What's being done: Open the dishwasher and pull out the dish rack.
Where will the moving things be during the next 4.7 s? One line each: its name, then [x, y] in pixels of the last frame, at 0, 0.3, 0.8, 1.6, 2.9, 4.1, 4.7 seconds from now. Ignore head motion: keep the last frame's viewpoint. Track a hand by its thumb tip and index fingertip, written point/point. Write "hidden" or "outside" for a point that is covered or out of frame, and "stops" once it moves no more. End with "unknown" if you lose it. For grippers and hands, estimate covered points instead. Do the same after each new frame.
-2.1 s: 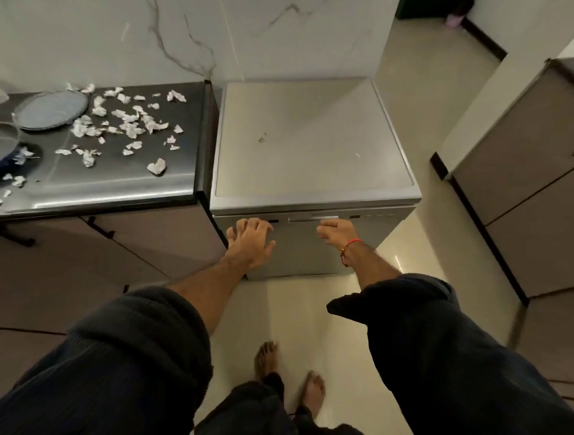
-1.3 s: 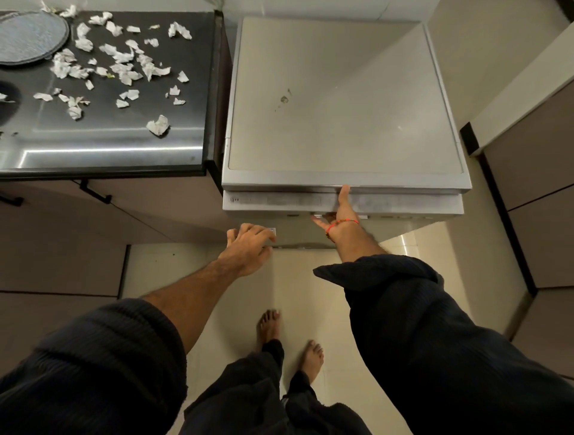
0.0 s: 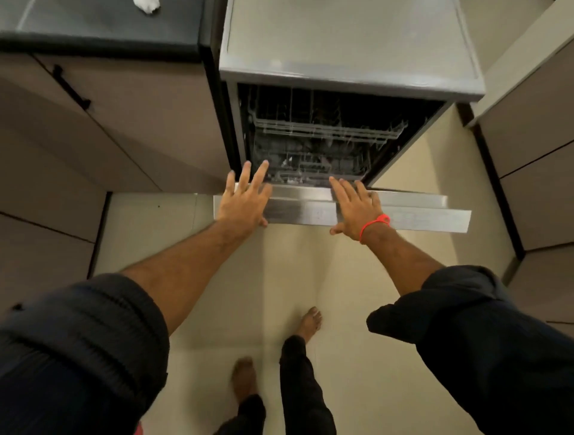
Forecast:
dishwasher door: [327, 202] [322, 227] [310, 255] [306, 252] [302, 262] stops
upper wire dish rack: [323, 124] [323, 124] [323, 124] [323, 124] [323, 124] [325, 145] [327, 182]
left hand: [265, 227]/[263, 189] [263, 279]/[261, 236] [254, 343]/[258, 313] [252, 343]/[259, 318] [277, 181]/[279, 169] [276, 192]/[284, 187] [274, 247]/[279, 241]
right hand: [331, 235]/[335, 183] [323, 279]/[327, 238] [324, 340]/[310, 312] [313, 343]/[300, 321] [312, 186]/[312, 172] [321, 194]/[323, 195] [322, 249]/[324, 249]

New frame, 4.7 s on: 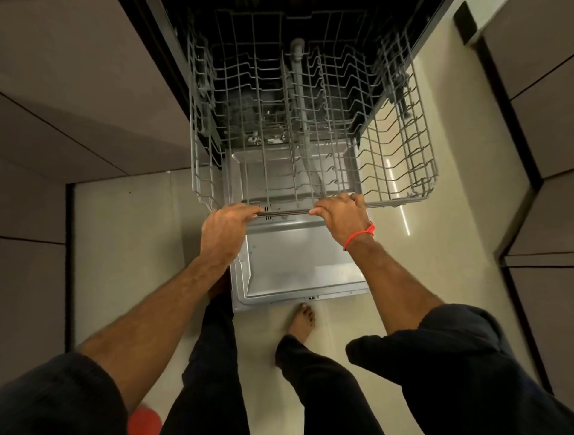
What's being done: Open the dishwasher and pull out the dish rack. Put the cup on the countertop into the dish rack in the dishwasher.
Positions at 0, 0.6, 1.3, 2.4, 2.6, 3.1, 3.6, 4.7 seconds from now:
upper wire dish rack: [307, 121] [316, 144] [316, 150] stops
left hand: [253, 216]/[259, 208] [260, 262]/[267, 252] [73, 225]/[66, 182] unknown
right hand: [314, 210]/[316, 209] [323, 250]/[325, 253] [180, 202]/[175, 197] outside outside unknown

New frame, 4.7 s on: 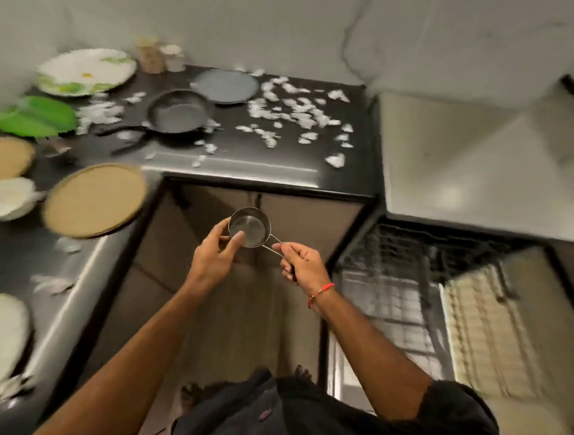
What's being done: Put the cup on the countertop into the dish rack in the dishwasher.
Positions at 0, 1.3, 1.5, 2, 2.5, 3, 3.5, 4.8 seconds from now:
steel measuring cup with wire handle: [249, 228] [482, 345] [479, 345] stops
cream mug with red flowers: outside outside outside outside outside outside outside [99, 264]
left hand: [250, 233]/[241, 219] [469, 311]/[468, 303] [466, 307]/[464, 299] [397, 257]/[404, 247] [162, 240]/[160, 225] outside outside [92, 287]/[85, 234]
right hand: [290, 249]/[281, 252] [488, 359]/[478, 363] [480, 362]/[483, 370] [417, 267]/[412, 259] [199, 230]/[188, 227] outside outside [88, 270]/[105, 237]

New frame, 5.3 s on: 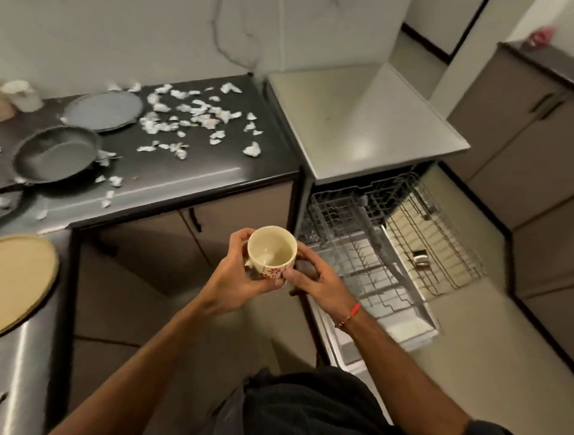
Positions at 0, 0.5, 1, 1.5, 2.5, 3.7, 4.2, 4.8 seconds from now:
cream mug with red flowers: [272, 253] [374, 260] [362, 278] stops
small white cup: outside outside outside outside outside outside [249, 250] [388, 257]
left hand: [282, 286]/[258, 237] [375, 279]/[365, 237] [359, 280]/[348, 247] [300, 267]/[288, 241] outside outside [252, 269]/[242, 233] [364, 253]/[367, 225]
right hand: [284, 272]/[289, 242] [373, 265]/[385, 247] [362, 292]/[369, 269] [330, 251]/[321, 241] outside outside [239, 264]/[244, 235] [383, 267]/[394, 250]

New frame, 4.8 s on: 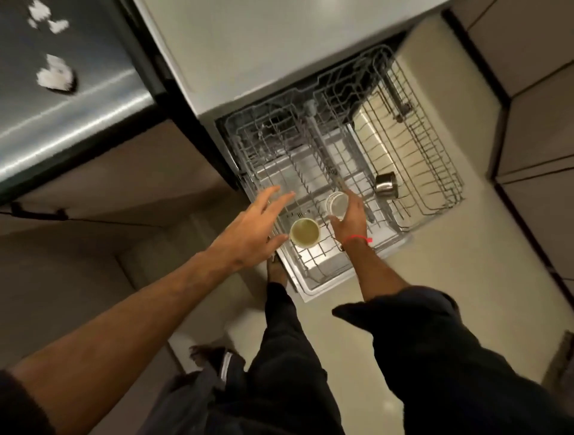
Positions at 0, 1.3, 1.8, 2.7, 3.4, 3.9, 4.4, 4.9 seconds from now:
cream mug with red flowers: outside outside outside outside outside [207, 259] [293, 198] [289, 203]
left hand: [289, 235]/[292, 188] outside outside outside outside [208, 294]/[195, 236] [267, 233]/[265, 194] [249, 237]/[242, 201]
right hand: [331, 220]/[347, 193] outside outside outside outside [196, 271]/[216, 223] [286, 218]/[297, 182] [289, 224]/[287, 190]

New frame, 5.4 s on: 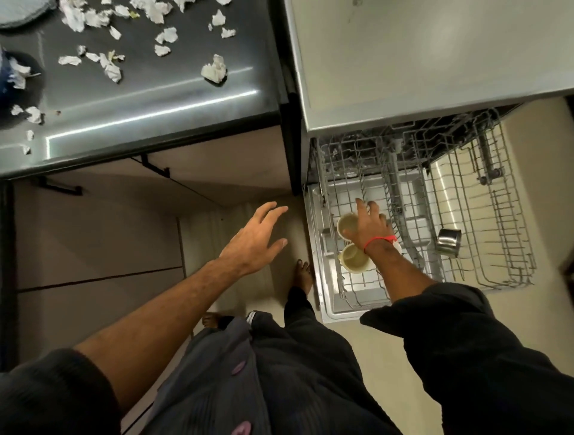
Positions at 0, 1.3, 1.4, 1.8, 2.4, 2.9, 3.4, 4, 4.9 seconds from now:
white scalloped bowl-shaped cup: outside outside outside outside outside [18, 144] [318, 183] [454, 206] [452, 198]
left hand: [286, 240]/[285, 205] outside outside outside outside outside [295, 185]/[301, 164] [446, 219]/[453, 196] [408, 201]/[413, 187]
right hand: [345, 232]/[358, 204] outside outside outside outside [18, 133]/[2, 121] [344, 189]/[341, 186] [455, 223]/[455, 222] [446, 215]/[447, 215]

